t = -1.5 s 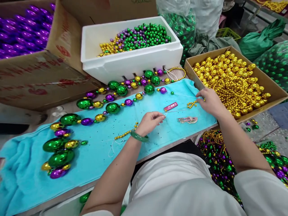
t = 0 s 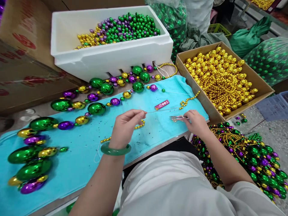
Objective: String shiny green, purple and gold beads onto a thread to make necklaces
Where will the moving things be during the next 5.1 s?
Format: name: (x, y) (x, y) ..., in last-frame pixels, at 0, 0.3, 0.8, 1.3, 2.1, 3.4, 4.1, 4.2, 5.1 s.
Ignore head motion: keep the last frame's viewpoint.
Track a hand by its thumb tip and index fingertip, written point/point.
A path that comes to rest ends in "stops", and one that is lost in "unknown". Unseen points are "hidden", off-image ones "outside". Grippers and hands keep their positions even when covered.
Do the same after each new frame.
small scissors with wrapped handles: (181, 119) (179, 121) (171, 127) (159, 130) (162, 122) (147, 166) (147, 167) (147, 167) (176, 120)
long strand of small gold beads: (139, 126) (112, 137) (115, 136) (115, 136) (112, 131) (92, 159) (99, 154) (98, 154) (132, 133)
left hand: (144, 113)/(144, 114) (152, 114)/(151, 115) (153, 116)/(155, 115) (155, 118)/(159, 116) (156, 121)/(156, 113) (148, 126)/(149, 123) (150, 131)/(152, 133) (151, 131)/(152, 133) (135, 121)/(138, 120)
right hand: (184, 119)/(184, 118) (185, 121)/(183, 121) (169, 129)/(170, 124) (161, 123)/(156, 127) (158, 123)/(158, 121) (159, 133)/(156, 130) (158, 133)/(159, 132) (159, 133)/(159, 132) (179, 115)/(180, 113)

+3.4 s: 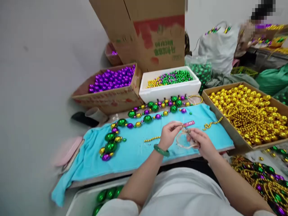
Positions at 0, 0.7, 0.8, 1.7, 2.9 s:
small scissors with wrapped handles: (188, 136) (187, 135) (187, 135) (201, 131) (199, 130)
long strand of small gold beads: (153, 139) (155, 138) (155, 138) (170, 134) (160, 133)
left hand: (183, 128)/(183, 128) (183, 133)/(184, 135) (184, 133)/(184, 135) (174, 126)/(175, 127) (159, 114)/(161, 115)
right hand: (190, 133)/(187, 134) (189, 135)/(188, 137) (189, 135)/(188, 137) (203, 133)/(204, 132) unknown

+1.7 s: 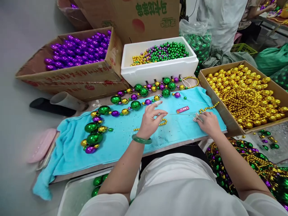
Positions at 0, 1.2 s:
long strand of small gold beads: (161, 123) (149, 123)
left hand: (165, 114)/(167, 114) (146, 100)/(149, 101)

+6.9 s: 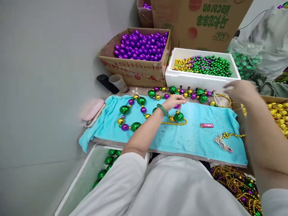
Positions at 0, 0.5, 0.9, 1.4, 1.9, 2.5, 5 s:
large green, purple and gold bead necklace: (144, 110) (144, 109) (144, 109) (143, 109) (144, 109) (145, 109) (150, 114)
long strand of small gold beads: (178, 124) (181, 123) (181, 123) (181, 123) (177, 123) (179, 124) (171, 125)
left hand: (186, 102)/(185, 103) (190, 102)/(189, 102) (189, 101)/(188, 102) (188, 107)/(187, 107) (195, 107)/(194, 107) (191, 104)/(190, 105) (208, 119)/(209, 120)

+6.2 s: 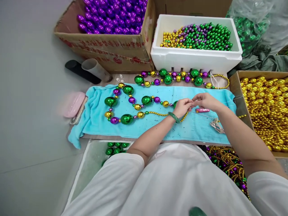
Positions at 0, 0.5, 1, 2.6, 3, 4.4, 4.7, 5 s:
large green, purple and gold bead necklace: (137, 107) (136, 109) (153, 106) hidden hidden (134, 91) stops
long strand of small gold beads: (161, 114) (160, 117) (159, 109) (153, 113) (148, 113) (168, 106) (169, 101) (175, 95)
left hand: (193, 104)/(193, 104) (191, 109)/(193, 109) (171, 50)/(173, 54) (180, 104)/(182, 105) (174, 102)/(176, 104) (185, 81)/(183, 83) (180, 83)/(180, 85) (182, 87)/(181, 87)
right hand: (189, 105)/(191, 103) (199, 96)/(199, 97) (196, 74)/(196, 77) unknown

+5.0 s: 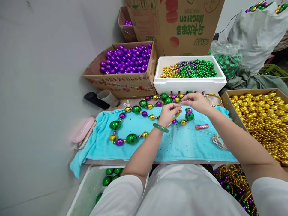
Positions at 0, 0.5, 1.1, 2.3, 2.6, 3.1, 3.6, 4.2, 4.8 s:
small scissors with wrapped handles: (219, 142) (219, 142) (219, 142) (225, 139) (219, 133) (204, 126) (196, 125) (192, 123) (219, 134)
large green, purple and gold bead necklace: (144, 114) (144, 115) (150, 116) (157, 113) (156, 113) (156, 114) (155, 114) (154, 114) (152, 114)
long strand of small gold beads: (177, 115) (176, 124) (177, 125) (176, 125) (177, 125) (183, 123) (185, 124) (183, 126) (182, 124)
left hand: (182, 108)/(181, 108) (183, 110)/(182, 110) (187, 113)/(186, 113) (182, 112)/(180, 112) (182, 109)/(181, 110) (186, 108)/(183, 109) (187, 111)/(185, 112) (187, 114)/(185, 115) (184, 112)/(182, 113)
right hand: (181, 103)/(181, 103) (180, 107)/(181, 108) (193, 108)/(191, 105) (227, 142)/(228, 143) (219, 136)/(223, 135) (204, 127)/(202, 119) (196, 118)/(190, 122) (193, 118)/(190, 121) (214, 135)/(215, 132)

